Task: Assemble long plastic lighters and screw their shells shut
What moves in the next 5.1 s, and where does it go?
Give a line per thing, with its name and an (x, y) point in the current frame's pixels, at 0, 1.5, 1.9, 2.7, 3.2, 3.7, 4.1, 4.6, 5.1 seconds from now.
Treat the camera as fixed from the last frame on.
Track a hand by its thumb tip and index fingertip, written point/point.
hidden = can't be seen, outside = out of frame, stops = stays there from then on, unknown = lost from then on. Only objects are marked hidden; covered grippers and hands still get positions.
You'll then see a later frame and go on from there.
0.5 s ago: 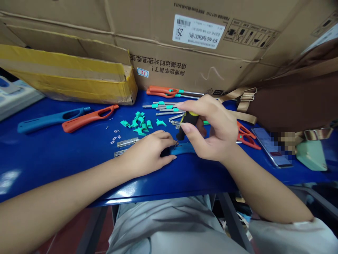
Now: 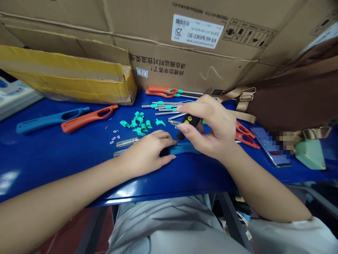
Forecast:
right hand: (180, 125)/(175, 112) (180, 126)/(176, 116) (180, 128)/(175, 115) (188, 126)/(170, 113) (183, 128)/(173, 118) (182, 129)/(172, 116) (179, 132)/(172, 119) (188, 126)/(170, 114) (192, 124)/(172, 118)

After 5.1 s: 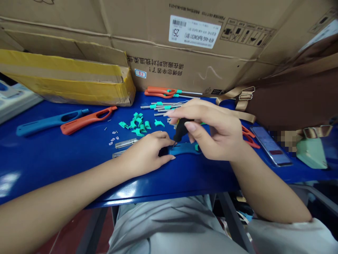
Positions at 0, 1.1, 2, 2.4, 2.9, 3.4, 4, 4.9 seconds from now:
right hand: (188, 124)/(168, 119) (182, 128)/(167, 113) (187, 129)/(162, 118) (186, 128)/(164, 114) (184, 128)/(166, 116) (176, 136)/(166, 120) (175, 133)/(170, 124) (174, 130)/(170, 115)

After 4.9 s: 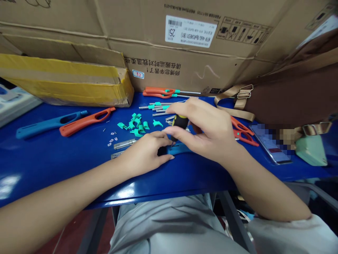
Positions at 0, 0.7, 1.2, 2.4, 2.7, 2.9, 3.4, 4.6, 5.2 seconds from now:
black and yellow screwdriver: (179, 126) (176, 129) (175, 129) (172, 131) (172, 130) (171, 134) (174, 132) (191, 135) (192, 137)
blue long lighter: (186, 149) (187, 148) (187, 148) (186, 149) (186, 148) (186, 149) (184, 151) (185, 145) (168, 94)
left hand: (172, 156)/(176, 148) (173, 156)/(176, 146) (173, 155)/(176, 146) (173, 155)/(173, 149) (173, 156)/(176, 146) (172, 155)/(174, 149) (173, 155)/(176, 147) (159, 140)/(155, 139) (151, 92)/(145, 95)
right hand: (169, 130)/(166, 115) (173, 134)/(163, 123) (183, 127)/(154, 117) (175, 133)/(157, 117) (175, 127)/(155, 117) (178, 131)/(156, 127) (168, 135)/(159, 129) (201, 139)/(197, 134) (202, 113)/(198, 115)

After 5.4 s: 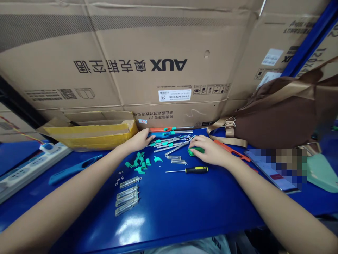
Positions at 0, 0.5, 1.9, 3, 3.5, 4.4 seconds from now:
green lighter shell half: (198, 150) (198, 151) (184, 154) (181, 188) (182, 187) (181, 198)
green lighter shell half: (198, 152) (198, 153) (184, 156) (179, 191) (174, 183) (179, 180)
left hand: (155, 138)/(153, 134) (164, 140)/(164, 140) (176, 153)/(179, 147) (168, 198)/(174, 172) (166, 192)/(172, 182) (169, 186)/(175, 181)
right hand: (192, 150)/(190, 151) (190, 151)/(188, 152) (192, 157)/(185, 153) (180, 173)/(177, 177) (189, 180)/(191, 183) (187, 170)/(183, 166)

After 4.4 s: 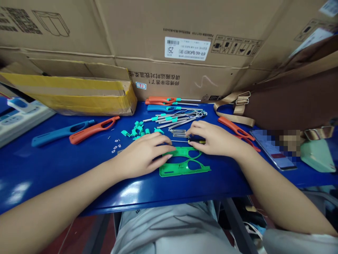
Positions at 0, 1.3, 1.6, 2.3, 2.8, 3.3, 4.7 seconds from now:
metal lighter tube with wires: hidden hidden hidden (187, 121) (187, 112) (188, 106) (187, 117)
left hand: (171, 157)/(177, 152) (177, 187)/(181, 166) (174, 180)/(181, 163) (187, 125)/(184, 123) (189, 111)/(186, 115) (192, 99)/(184, 108) (187, 121)/(182, 124)
right hand: (190, 143)/(186, 139) (198, 126)/(194, 124) (198, 124)/(196, 115) (204, 120)/(202, 117) (209, 117)/(206, 106) (208, 108)/(211, 108) (209, 106)/(215, 105)

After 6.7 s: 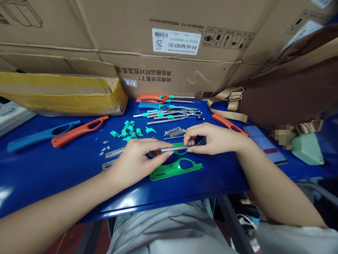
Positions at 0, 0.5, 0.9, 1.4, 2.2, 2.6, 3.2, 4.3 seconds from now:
metal lighter tube with wires: (174, 148) (176, 131) (198, 117) (202, 133) (191, 156) (195, 156) stops
left hand: (171, 154)/(174, 150) (174, 155)/(173, 150) (176, 154)/(175, 145) (174, 155)/(173, 160) (165, 173)/(161, 166) (165, 169)/(169, 160) (166, 165)/(169, 158) (167, 157)/(172, 152)
right hand: (190, 150)/(187, 150) (183, 142)/(183, 139) (194, 119)/(194, 120) (202, 137)/(197, 134) (194, 160)/(189, 160) (198, 159)/(198, 157) (193, 160)/(194, 158) (196, 159)/(197, 160)

